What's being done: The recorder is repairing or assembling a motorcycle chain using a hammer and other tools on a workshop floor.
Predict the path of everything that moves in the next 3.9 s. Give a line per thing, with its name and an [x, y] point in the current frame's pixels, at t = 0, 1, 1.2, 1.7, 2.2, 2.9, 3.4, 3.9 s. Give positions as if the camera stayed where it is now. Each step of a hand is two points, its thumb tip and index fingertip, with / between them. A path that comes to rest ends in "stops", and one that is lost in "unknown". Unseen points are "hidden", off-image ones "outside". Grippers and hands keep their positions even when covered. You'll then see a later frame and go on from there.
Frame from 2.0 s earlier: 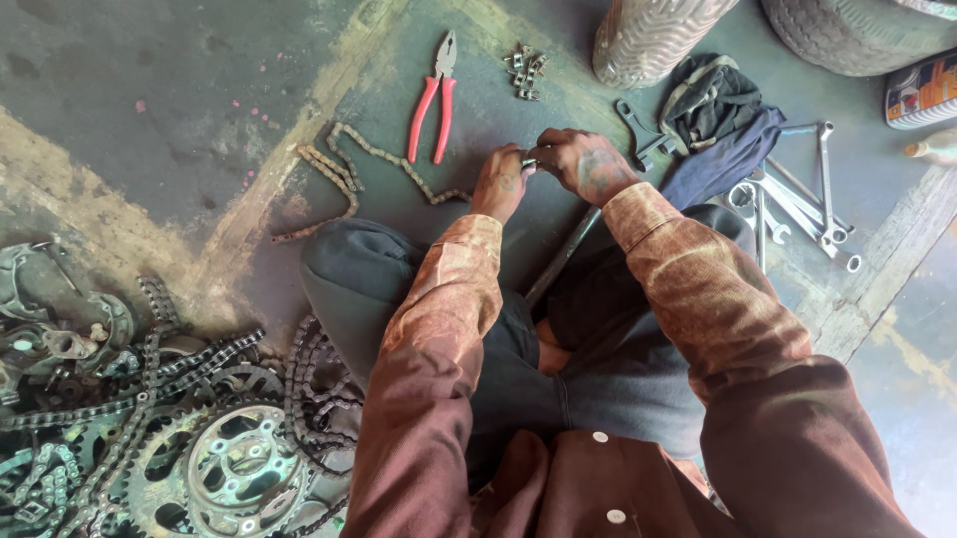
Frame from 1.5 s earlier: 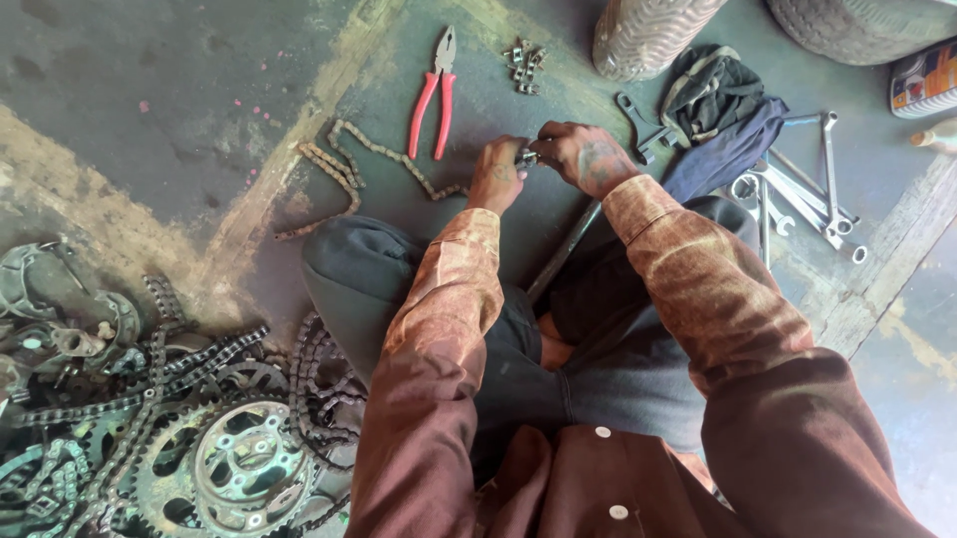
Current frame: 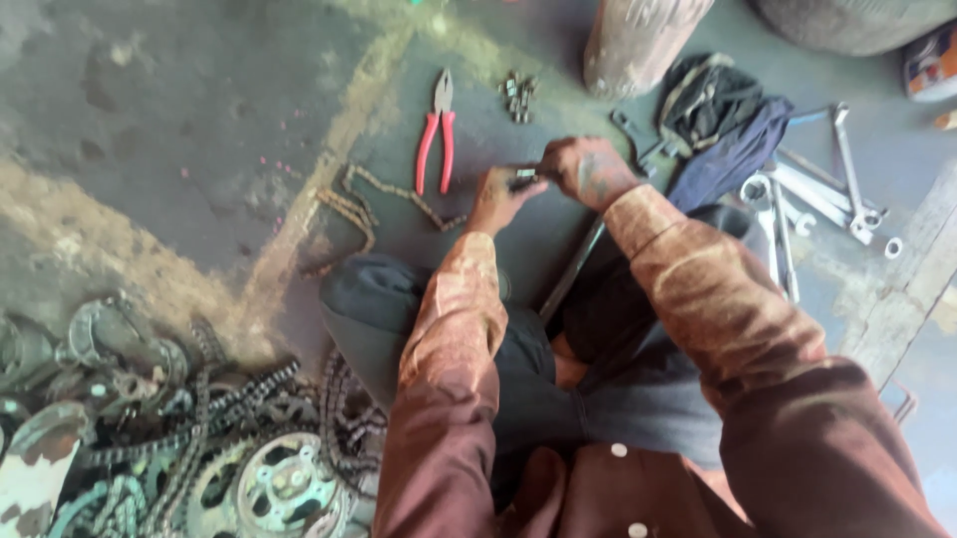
metal-handled hammer: [582, 254] [582, 242] [625, 229] [625, 221] [557, 236] [554, 232] [557, 234] [558, 251]
small metal chain tool with thin rod handle: [526, 175] [540, 164] [543, 156] [532, 162] [528, 170] [525, 169] [526, 172] [509, 168]
left hand: [545, 187]/[537, 173] [545, 175]/[534, 164] [545, 168]/[535, 155] [536, 173]/[526, 161] [527, 181]/[517, 166] [528, 181]/[521, 167] [529, 180]/[521, 171] [516, 181]/[508, 169]
right hand: [548, 175]/[539, 177] [592, 208]/[593, 214] [618, 191]/[618, 189] [608, 219]/[622, 194] [536, 243]/[568, 187] [533, 236]/[564, 184] [538, 236]/[565, 185] [543, 248]/[565, 200]

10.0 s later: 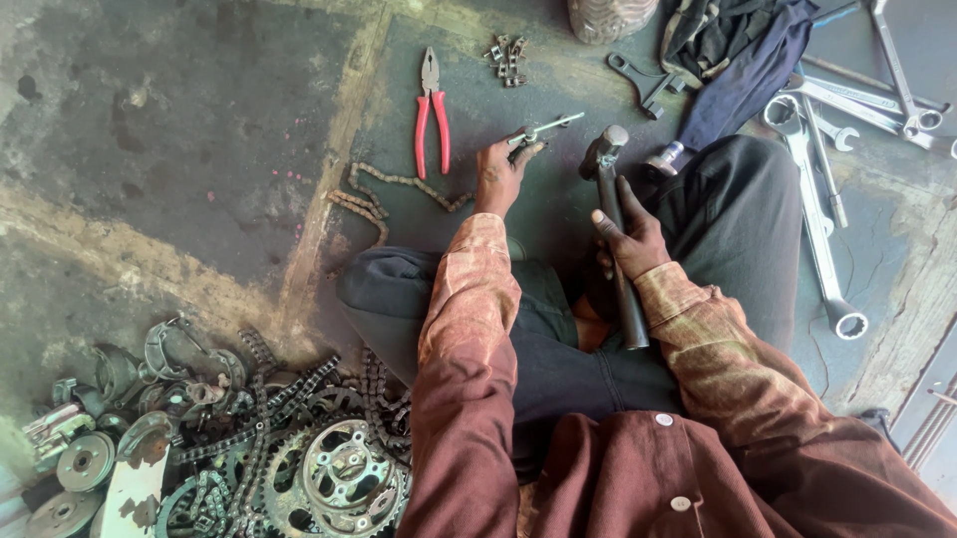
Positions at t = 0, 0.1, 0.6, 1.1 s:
metal-handled hammer: [616, 223] [616, 222] [592, 208] [573, 207]
right hand: [594, 217]/[622, 174] [593, 218]/[622, 173] [568, 218]/[598, 153] [553, 218]/[574, 149]

